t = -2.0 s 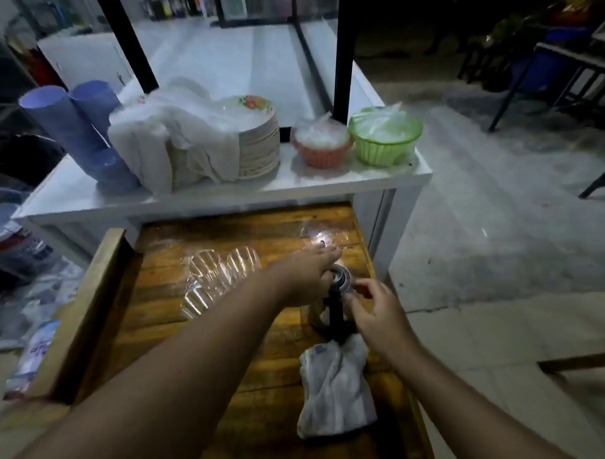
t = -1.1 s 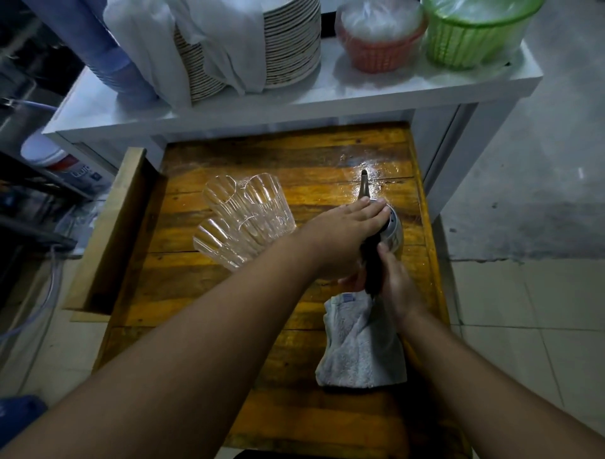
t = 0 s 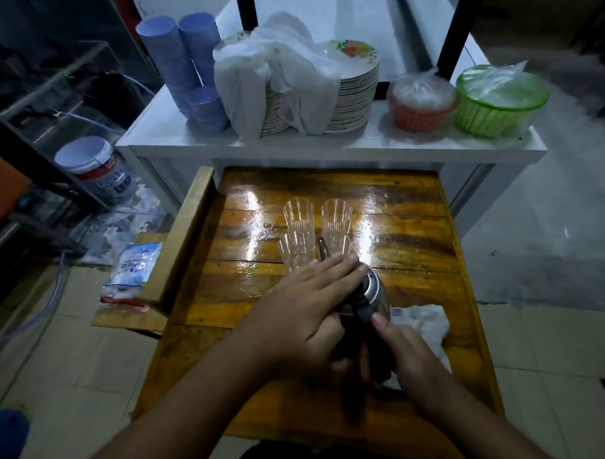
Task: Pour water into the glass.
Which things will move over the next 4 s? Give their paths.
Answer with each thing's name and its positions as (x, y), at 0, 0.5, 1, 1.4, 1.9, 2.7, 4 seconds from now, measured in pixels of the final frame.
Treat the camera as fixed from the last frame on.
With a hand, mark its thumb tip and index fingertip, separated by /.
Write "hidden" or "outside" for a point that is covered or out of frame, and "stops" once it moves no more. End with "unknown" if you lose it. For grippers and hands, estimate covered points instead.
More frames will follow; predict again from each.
stainless steel kettle with black handle: (361, 317) (318, 307) (310, 307) (310, 309) (312, 308) (312, 309) (308, 311)
left hand: (337, 311)/(364, 260) (291, 293)/(320, 250) (284, 286)/(312, 245) (281, 282)/(309, 243) (283, 282)/(309, 240) (281, 281)/(307, 238) (286, 306)/(313, 258)
right hand: (374, 311)/(358, 374) (323, 288)/(316, 353) (314, 274)/(310, 343) (314, 269)/(308, 335) (311, 263)/(307, 331) (308, 261)/(307, 329) (322, 302)/(301, 358)

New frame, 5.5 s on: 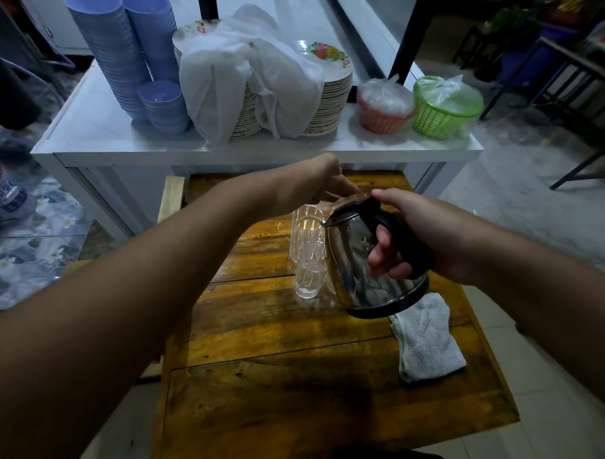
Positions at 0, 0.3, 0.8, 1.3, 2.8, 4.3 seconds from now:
stainless steel kettle with black handle: (372, 257) (373, 249) (375, 244) (374, 235) (389, 235) (447, 283)
left hand: (338, 168)/(358, 194) (339, 166)/(349, 186) (349, 180)/(352, 182) (338, 166)/(335, 180) (342, 160)/(343, 177) (416, 183)/(426, 202)
right hand: (373, 189)/(384, 244) (367, 179)/(384, 227) (359, 176)/(380, 212) (354, 170)/(375, 199) (372, 166)/(390, 209) (477, 236)/(478, 296)

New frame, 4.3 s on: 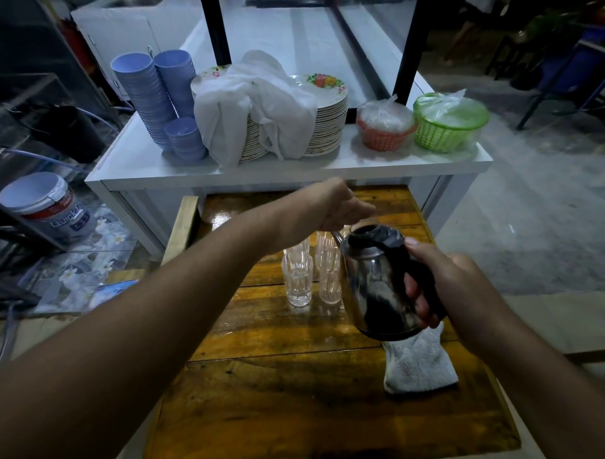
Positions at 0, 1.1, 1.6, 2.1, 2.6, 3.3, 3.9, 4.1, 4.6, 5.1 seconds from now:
stainless steel kettle with black handle: (381, 282) (413, 292) (406, 283) (405, 273) (402, 268) (408, 265) (402, 299) (403, 298) (406, 253) (393, 230)
left hand: (349, 192)/(372, 209) (352, 225)/(363, 237) (335, 225)/(354, 234) (328, 225)/(351, 232) (324, 227)/(349, 234) (332, 224)/(354, 231) (390, 233)/(372, 243) (392, 223)/(379, 237) (374, 188)/(371, 205) (337, 181)/(349, 196)
right hand: (408, 238)/(410, 294) (381, 234)/(405, 276) (362, 231)/(393, 264) (355, 225)/(391, 247) (352, 225)/(388, 243) (362, 225)/(398, 247) (416, 263)/(421, 305) (422, 259)/(423, 302) (399, 202)/(400, 240) (360, 186)/(382, 211)

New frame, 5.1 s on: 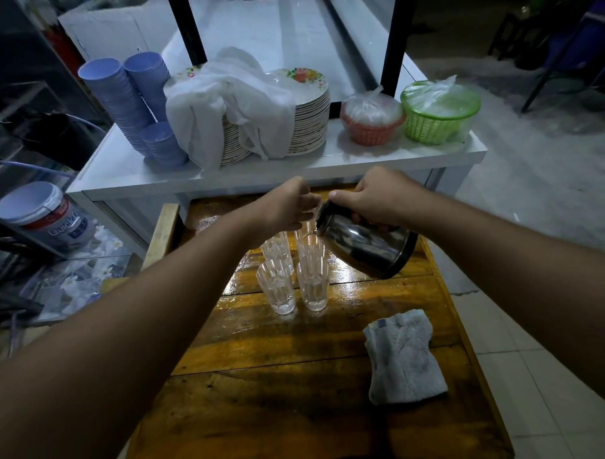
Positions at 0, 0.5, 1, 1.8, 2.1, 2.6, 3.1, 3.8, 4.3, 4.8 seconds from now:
stainless steel kettle with black handle: (365, 238) (360, 228) (357, 219) (349, 212) (349, 213) (347, 209) (350, 208) (350, 203) (349, 203) (351, 216)
left hand: (305, 188)/(322, 201) (297, 192)/(314, 204) (286, 194)/(305, 204) (277, 199)/(299, 206) (277, 201)/(298, 209) (273, 200)/(297, 207) (273, 196)/(297, 203) (272, 193)/(295, 202) (272, 192)/(294, 200) (280, 196)/(300, 202)
right hand: (328, 193)/(353, 218) (312, 193)/(344, 198) (299, 193)/(332, 193) (289, 195)/(324, 191) (289, 197)/(323, 190) (290, 194)/(321, 188) (295, 187)/(326, 189) (292, 182)/(319, 183) (292, 184)/(319, 182) (301, 184)/(333, 190)

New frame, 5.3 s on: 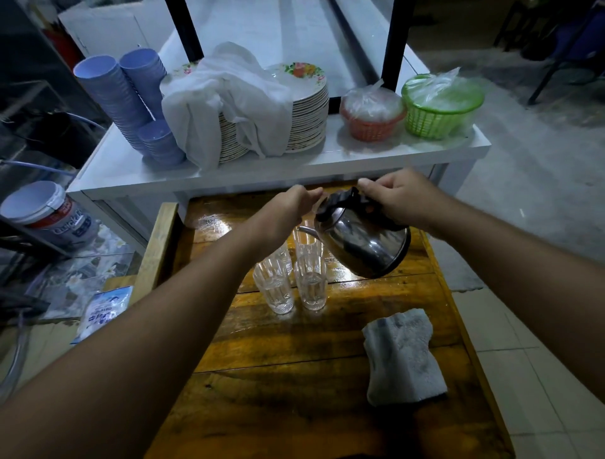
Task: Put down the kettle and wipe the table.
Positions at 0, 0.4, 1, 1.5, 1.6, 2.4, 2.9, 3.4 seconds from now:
stainless steel kettle with black handle: (363, 234) (394, 261) (410, 281) (402, 280) stops
folded grey-white cloth: (404, 358) (404, 358) (404, 358) (397, 356) (393, 356) (294, 353) (334, 349) (392, 366)
left hand: (306, 200)/(318, 199) (403, 219)/(398, 212) (422, 279)/(423, 248) (296, 374)/(276, 337) (294, 375)/(272, 338) (242, 361)/(240, 330) (278, 363)/(267, 331) (297, 364)/(273, 332)
right hand: (358, 180)/(363, 208) (418, 253)/(405, 267) (425, 292)/(417, 298) (378, 373)/(383, 344) (364, 369)/(378, 337) (267, 364)/(276, 333) (303, 353)/(317, 325) (369, 375)/(377, 340)

